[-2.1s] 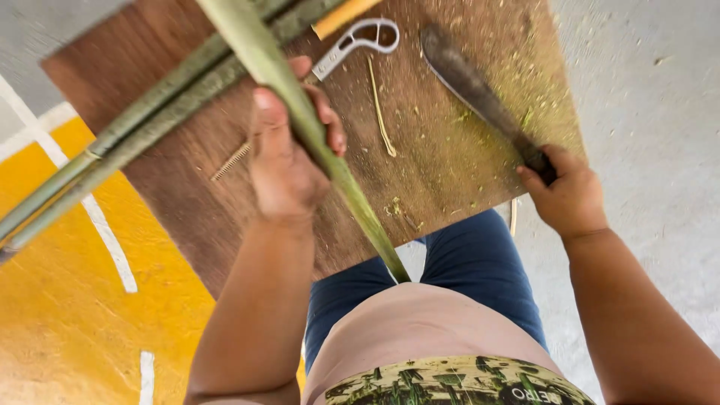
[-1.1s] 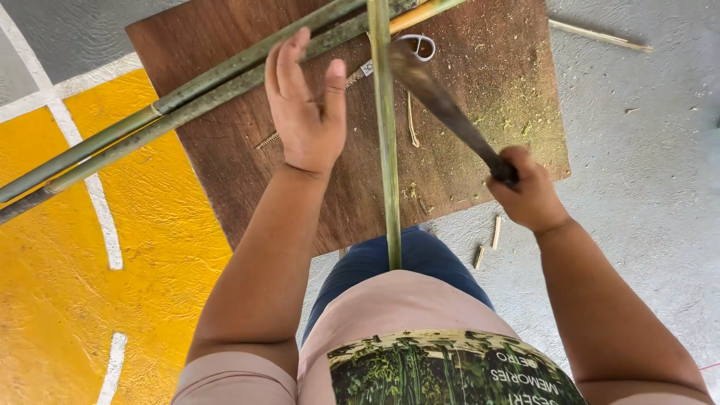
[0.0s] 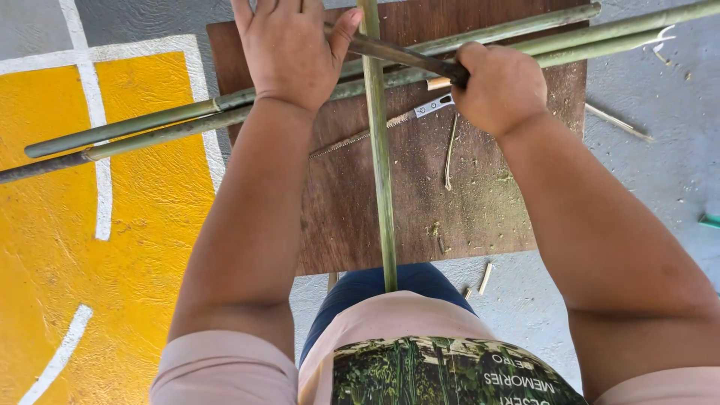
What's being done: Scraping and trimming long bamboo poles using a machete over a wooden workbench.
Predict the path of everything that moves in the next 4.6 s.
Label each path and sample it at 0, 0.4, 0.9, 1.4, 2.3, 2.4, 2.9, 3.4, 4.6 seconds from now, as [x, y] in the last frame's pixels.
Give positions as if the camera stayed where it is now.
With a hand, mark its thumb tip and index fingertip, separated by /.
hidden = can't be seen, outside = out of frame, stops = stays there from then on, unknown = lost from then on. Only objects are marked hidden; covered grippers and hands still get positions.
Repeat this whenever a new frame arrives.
dark machete: [394, 54] [385, 69] [384, 72] [383, 94] [381, 78] [382, 80] [389, 128] [394, 125] [408, 210]
left hand: [361, 5]/outside [333, 27]/[307, 62] [330, 36]/[311, 72] [333, 58]/[315, 89] [336, 46]/[315, 77] [336, 44]/[316, 75] [346, 93]/[325, 117] [351, 103]/[330, 121] [373, 192]/[350, 205]
right hand: [460, 81]/[468, 74] [452, 71]/[460, 63] [447, 80]/[453, 62] [444, 99]/[448, 82] [444, 89]/[451, 68] [443, 90]/[451, 68] [446, 130]/[450, 117] [454, 131]/[459, 120] [458, 211]/[467, 202]

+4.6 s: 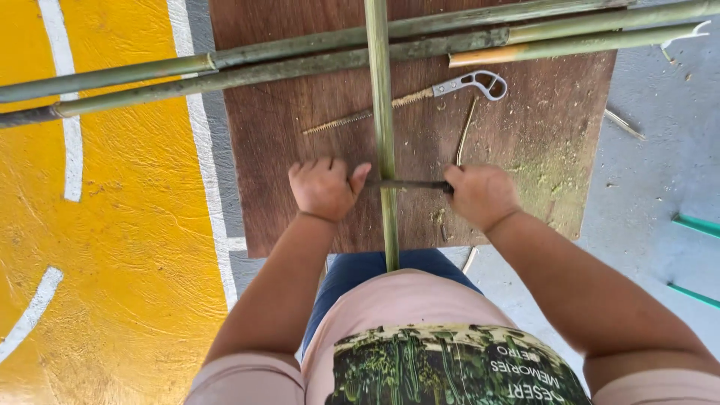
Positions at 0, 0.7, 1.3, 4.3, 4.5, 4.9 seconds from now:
dark machete: [399, 183] [402, 145] [389, 96] [447, 58] [429, 118] [440, 74]
left hand: [367, 162]/[340, 174] [375, 117]/[344, 132] [358, 73]/[317, 81] unknown
right hand: [447, 188]/[457, 180] [448, 146]/[462, 147] [447, 108]/[459, 103] [502, 75]/[521, 70] [488, 127]/[507, 129] [487, 138]/[494, 134]

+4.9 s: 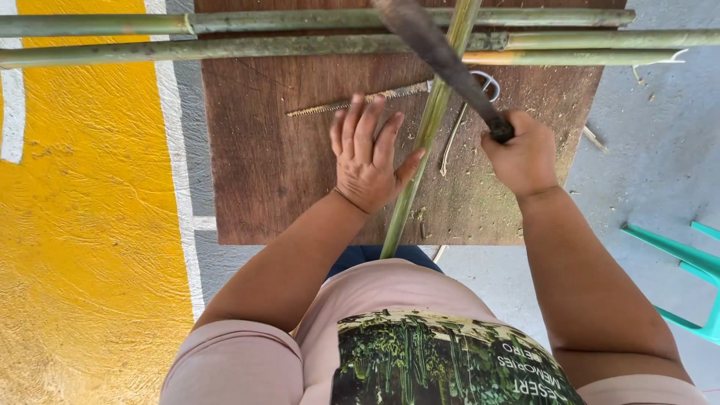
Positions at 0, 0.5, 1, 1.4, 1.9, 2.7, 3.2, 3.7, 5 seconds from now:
dark machete: [448, 65] [514, 101] [475, 32] [455, 3] [455, 0] [446, 23] [438, 22] [435, 23] [445, 41]
split green bamboo strip: [433, 113] [443, 116] [430, 93] [426, 61] stops
left hand: [422, 150]/[394, 111] [428, 164]/[434, 162] [424, 152]/[421, 149] [398, 60]/[372, 33] outside outside outside [403, 1]/outside [415, 24]/[392, 19]
right hand: [485, 133]/[492, 130] [496, 179]/[506, 178] [498, 113]/[514, 112] [492, 79]/[506, 81] [501, 43]/[522, 43] [479, 49]/[511, 58] [470, 57]/[503, 67] [468, 57]/[503, 66] [473, 82]/[509, 94]

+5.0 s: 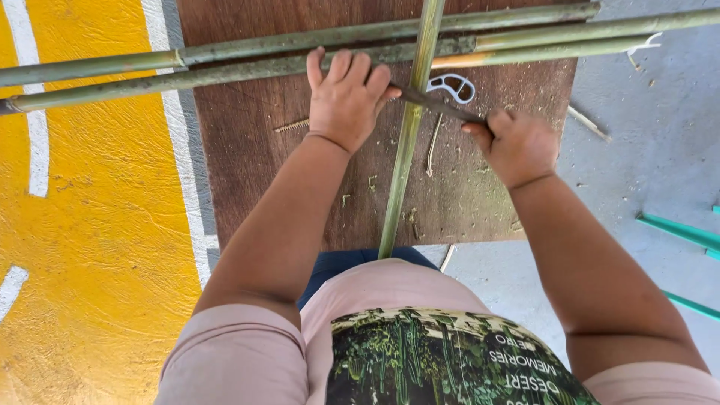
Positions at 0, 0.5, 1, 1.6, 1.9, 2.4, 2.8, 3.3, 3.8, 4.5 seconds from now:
dark machete: [430, 102] [425, 99] [413, 143] [414, 158] [409, 143] [415, 162] [425, 142] [422, 166] [427, 158] [428, 156]
left hand: [399, 93]/[377, 88] [392, 92]/[371, 87] [388, 136]/[371, 126] [392, 148]/[372, 130] [389, 124]/[373, 106] [392, 145]/[369, 130] [398, 126]/[376, 117] [400, 150]/[379, 142] [403, 142]/[383, 134] [395, 139]/[375, 130]
right hand: [462, 136]/[498, 143] [460, 130]/[495, 137] [451, 166]/[483, 171] [445, 174]/[474, 177] [438, 170]/[465, 174] [448, 177]/[479, 180] [459, 159]/[493, 167] [456, 183]/[487, 188] [458, 174]/[486, 176] [456, 169]/[483, 172]

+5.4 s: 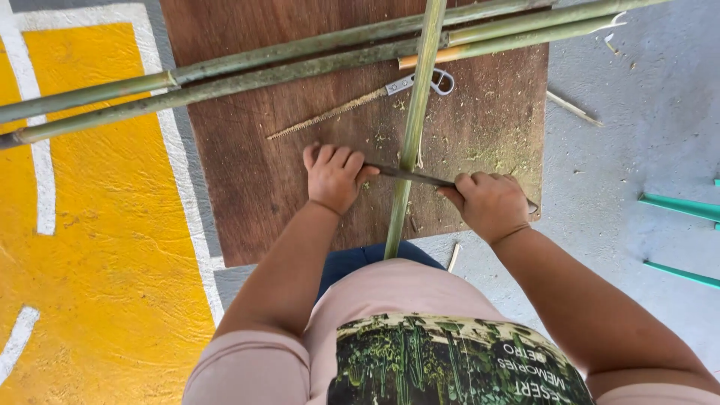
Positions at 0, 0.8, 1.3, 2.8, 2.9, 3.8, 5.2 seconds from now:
dark machete: [407, 175] [471, 138] [476, 158] outside outside [397, 68] [401, 2]
split green bamboo strip: [415, 121] [415, 121] [430, 78] [398, 35] stops
left hand: [377, 161]/[360, 152] [369, 136]/[352, 126] [410, 151]/[406, 143] outside outside [377, 60]/[331, 50] [377, 9]/outside
right hand: [442, 188]/[474, 191] [490, 188]/[494, 194] [487, 202]/[486, 208] outside/[484, 3] outside/[486, 2] [431, 83]/[471, 90] [431, 39]/[477, 50]

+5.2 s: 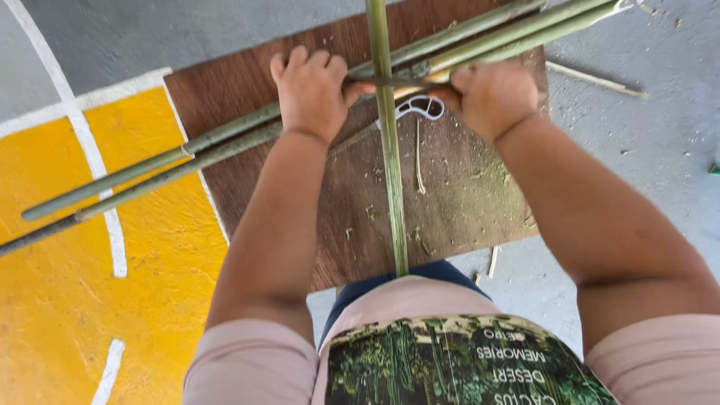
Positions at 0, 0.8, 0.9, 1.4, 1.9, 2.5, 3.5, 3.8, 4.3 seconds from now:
dark machete: [399, 82] [392, 119] [395, 138] [391, 128] [390, 89] [394, 100] [407, 119] [414, 135] [419, 138]
left hand: [378, 94]/[338, 88] [381, 118]/[345, 107] [379, 137]/[343, 127] [369, 128]/[331, 122] [373, 92]/[328, 88] [369, 103]/[327, 93] [391, 123]/[355, 115] [398, 134]/[358, 126] [395, 140]/[357, 134]
right hand: [433, 105]/[481, 103] [422, 136]/[448, 139] [423, 152]/[449, 150] [418, 142]/[449, 139] [423, 110]/[458, 109] [430, 118]/[468, 113] [439, 141]/[470, 139] [443, 146]/[477, 146] [448, 154]/[484, 152]

